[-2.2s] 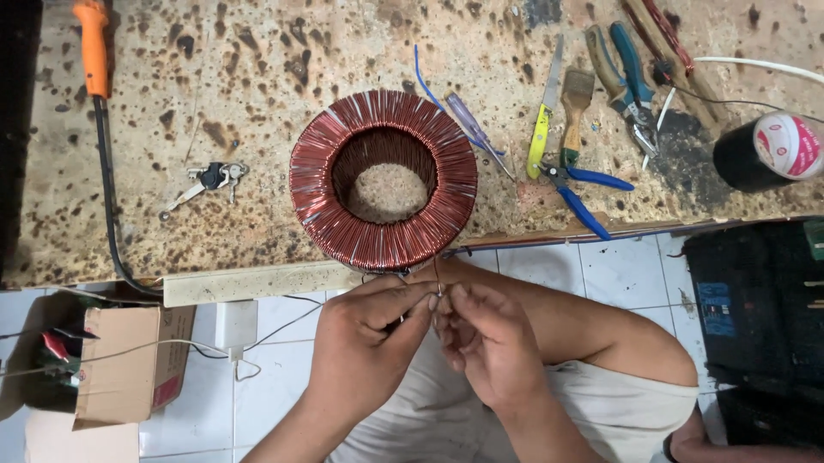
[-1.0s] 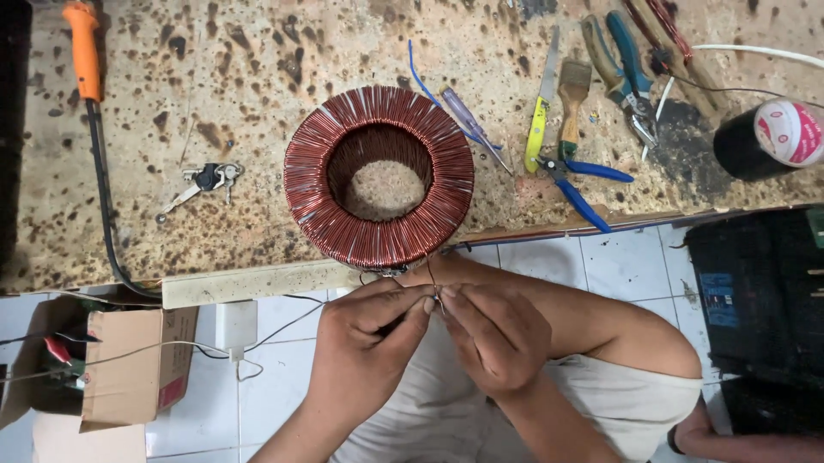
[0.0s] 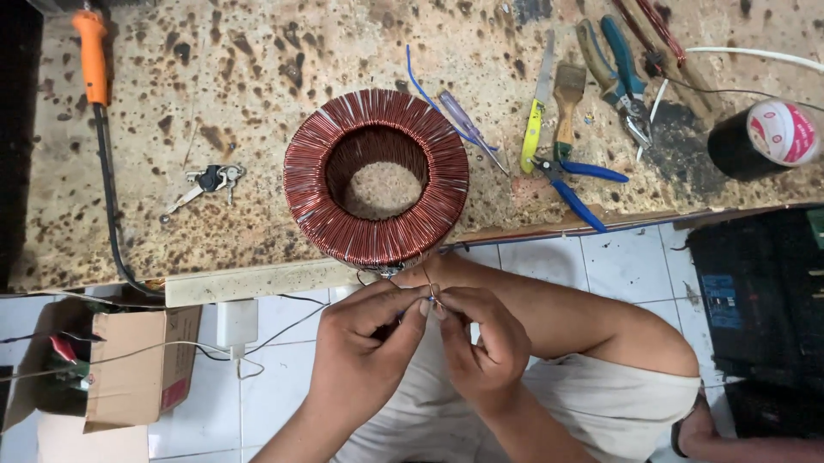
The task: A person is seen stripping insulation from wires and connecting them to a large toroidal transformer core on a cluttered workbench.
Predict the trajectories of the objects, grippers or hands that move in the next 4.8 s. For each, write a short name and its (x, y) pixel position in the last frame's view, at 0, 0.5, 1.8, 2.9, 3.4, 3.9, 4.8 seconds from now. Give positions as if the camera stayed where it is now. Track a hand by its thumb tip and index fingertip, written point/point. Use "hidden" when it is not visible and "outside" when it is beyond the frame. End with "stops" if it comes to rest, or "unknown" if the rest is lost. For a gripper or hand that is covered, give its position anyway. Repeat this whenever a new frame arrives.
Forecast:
combination pliers with teal and tan handles: (621, 87) (621, 87) (621, 87) (621, 87) (656, 67) (669, 392) (480, 343)
blue insulated lead wire: (384, 334) (382, 324) (387, 329) (405, 305) (408, 309) (405, 310) (433, 297)
left hand: (421, 302)/(439, 288) (425, 299)/(438, 309) (421, 304)/(434, 294) (421, 300)/(439, 286) (420, 304)/(437, 289) (422, 302)/(439, 292) (430, 305)/(441, 284)
right hand: (447, 307)/(444, 299) (440, 304)/(437, 297) (437, 311)/(437, 293) (638, 140)/(661, 114) (694, 85)/(683, 103) (671, 363)/(641, 365) (471, 362)/(497, 303)

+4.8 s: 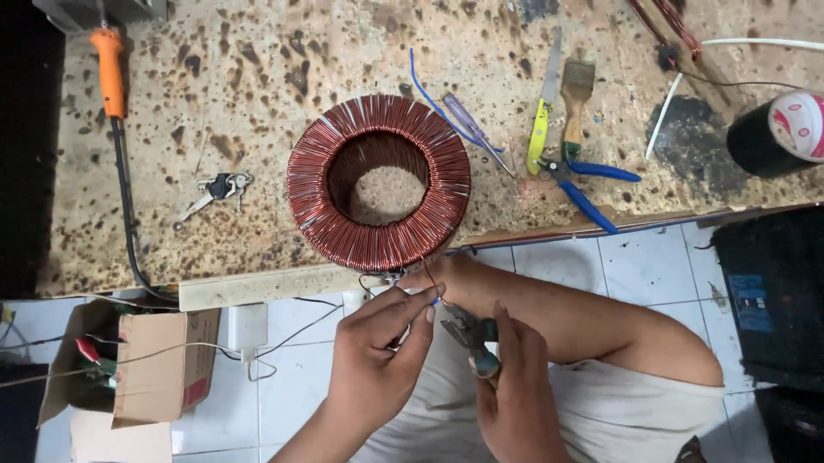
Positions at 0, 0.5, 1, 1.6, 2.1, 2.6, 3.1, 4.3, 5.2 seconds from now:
combination pliers with teal and tan handles: (480, 350) (482, 339) (479, 345) (456, 382) (473, 351) (460, 373) (476, 359) (498, 313) (456, 370)
blue insulated lead wire: (431, 304) (433, 303) (405, 322) (392, 328) (408, 323) (401, 323) (412, 328) (400, 344) (443, 303)
left hand: (428, 312)/(440, 290) (431, 312)/(439, 286) (433, 305)/(443, 288) (431, 300)/(444, 295) (441, 299)/(451, 288) (438, 293)/(451, 289) (445, 299)/(458, 291) (432, 310)/(442, 297) (429, 319)/(446, 288)
right hand: (475, 367)/(501, 308) (477, 350)/(499, 301) (484, 372)/(488, 308) (452, 412)/(421, 389) (463, 361)/(495, 310) (455, 382)/(440, 379) (462, 368)/(493, 321) (517, 313)/(517, 281) (444, 397)/(428, 381)

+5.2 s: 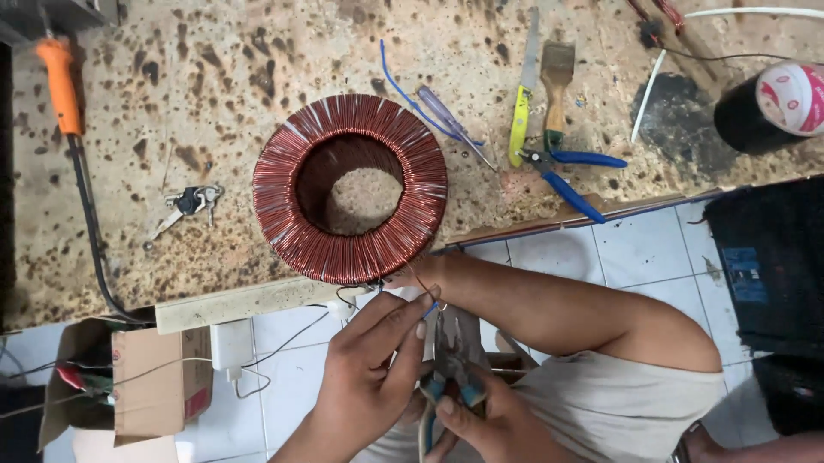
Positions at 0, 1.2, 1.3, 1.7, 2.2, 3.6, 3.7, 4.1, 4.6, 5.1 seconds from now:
combination pliers with teal and tan handles: (448, 376) (449, 367) (451, 364) (459, 362) (466, 341) (478, 323) (477, 329) (457, 357) (450, 362) (447, 366)
blue insulated lead wire: (429, 310) (427, 314) (427, 314) (427, 316) (441, 304) (433, 306) (433, 309) (422, 315) (414, 318) (414, 317)
left hand: (415, 328)/(432, 294) (410, 330)/(428, 302) (410, 330)/(429, 302) (418, 326)/(430, 294) (434, 320)/(439, 284) (428, 323)/(433, 292) (426, 324)/(431, 290) (410, 328)/(421, 297) (402, 331)/(415, 302) (396, 330)/(415, 303)
right hand: (437, 403)/(422, 384) (437, 388)/(429, 381) (435, 384)/(434, 355) (440, 369)/(454, 324) (451, 343)/(483, 301) (472, 327)/(487, 285) (462, 328)/(478, 292) (435, 369)/(435, 351) (432, 382)/(434, 377) (427, 385)/(421, 375)

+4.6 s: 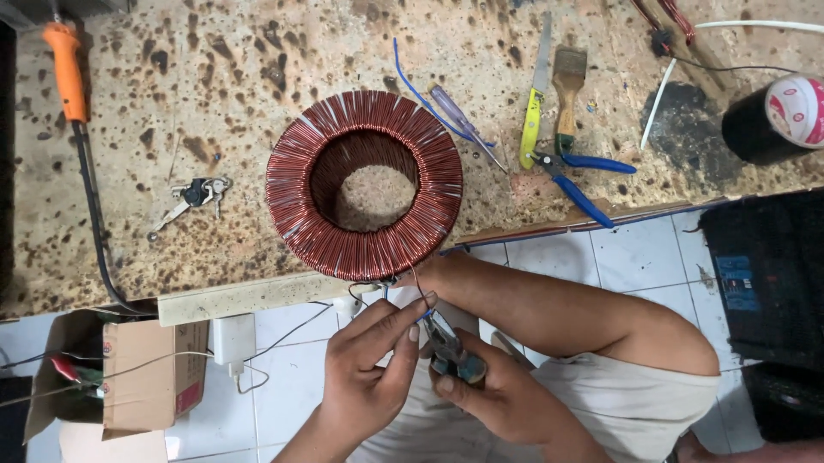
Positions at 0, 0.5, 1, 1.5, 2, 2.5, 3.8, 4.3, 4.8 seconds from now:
combination pliers with teal and tan handles: (458, 360) (454, 365) (567, 199) (550, 126) (575, 130) stops
blue insulated lead wire: (425, 315) (425, 314) (425, 316) (412, 322) (438, 309) (425, 308) (364, 213) (332, 264) (332, 276)
left hand: (412, 328)/(426, 299) (406, 327)/(426, 300) (415, 333)/(424, 306) (409, 327)/(420, 311) (419, 330)/(433, 304) (382, 317)/(408, 297) (267, 127)/(258, 85) (402, 335)/(403, 315) (419, 293)/(425, 293)
right hand: (438, 380)/(440, 375) (433, 383)/(425, 373) (554, 222)/(580, 188) (540, 160)/(552, 134) (442, 314)/(443, 309) (443, 310)/(443, 308) (433, 297)/(416, 322) (428, 289)/(406, 305) (446, 304)/(433, 302)

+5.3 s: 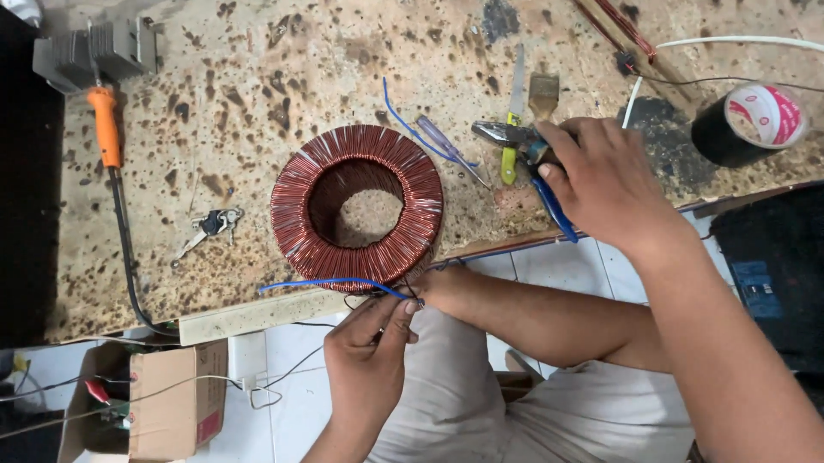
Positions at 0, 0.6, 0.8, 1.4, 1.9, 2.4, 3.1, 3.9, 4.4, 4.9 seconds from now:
combination pliers with teal and tan handles: (534, 143) (490, 357) (465, 352) (462, 343) (464, 343) (461, 328) (467, 323) (459, 331) (531, 314) (557, 178)
blue insulated lead wire: (340, 280) (344, 288) (350, 291) (349, 292) (349, 295) (348, 296) (348, 295) (341, 296) (366, 288) (353, 290)
left hand: (409, 305)/(416, 294) (412, 301)/(424, 295) (415, 298)/(426, 289) (416, 297)/(425, 295) (418, 297)/(424, 289) (417, 297)/(423, 286) (418, 298)/(423, 282) (415, 300)/(422, 286) (425, 304)/(430, 285) (435, 288)/(454, 287)
right hand: (550, 165)/(542, 123) (480, 375)/(476, 338) (466, 374)/(471, 315) (467, 366)/(469, 307) (468, 370)/(479, 300) (471, 337)/(467, 294) (471, 335)/(472, 284) (445, 344)/(430, 314) (519, 328)/(515, 292) (544, 201)/(566, 155)

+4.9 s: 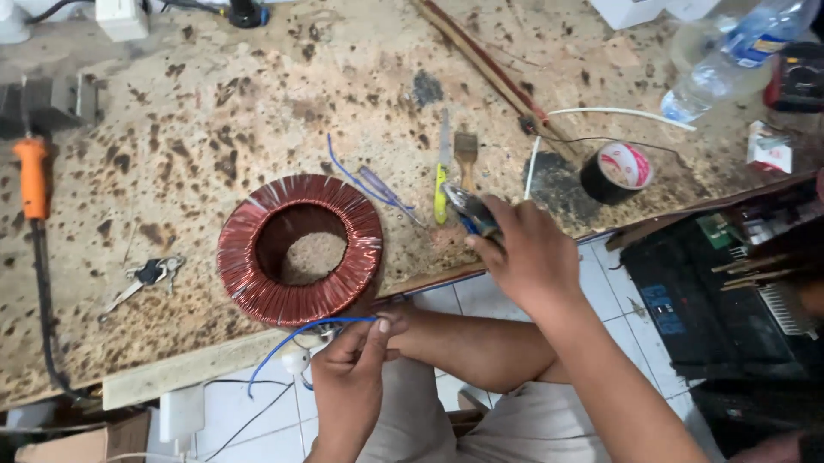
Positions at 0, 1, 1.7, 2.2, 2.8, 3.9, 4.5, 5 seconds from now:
combination pliers with teal and tan handles: (480, 219) (466, 201) stops
white insulation sleeve tube: (592, 109) (582, 119) (487, 240) (482, 300) (499, 396) (489, 367) (492, 350) (435, 320)
left hand: (382, 321)/(400, 320) (380, 327)/(395, 319) (417, 346)/(435, 332) (414, 415)/(431, 404) (423, 429)/(417, 401) (406, 393)/(402, 385) (405, 371)/(407, 364) (370, 345)/(369, 318)
right hand: (473, 239)/(488, 200) (537, 180)/(538, 185) (466, 373)/(461, 366) (447, 435)/(434, 424) (454, 422)/(428, 404) (412, 401)/(411, 390) (418, 381)/(420, 369) (420, 354)/(420, 343)

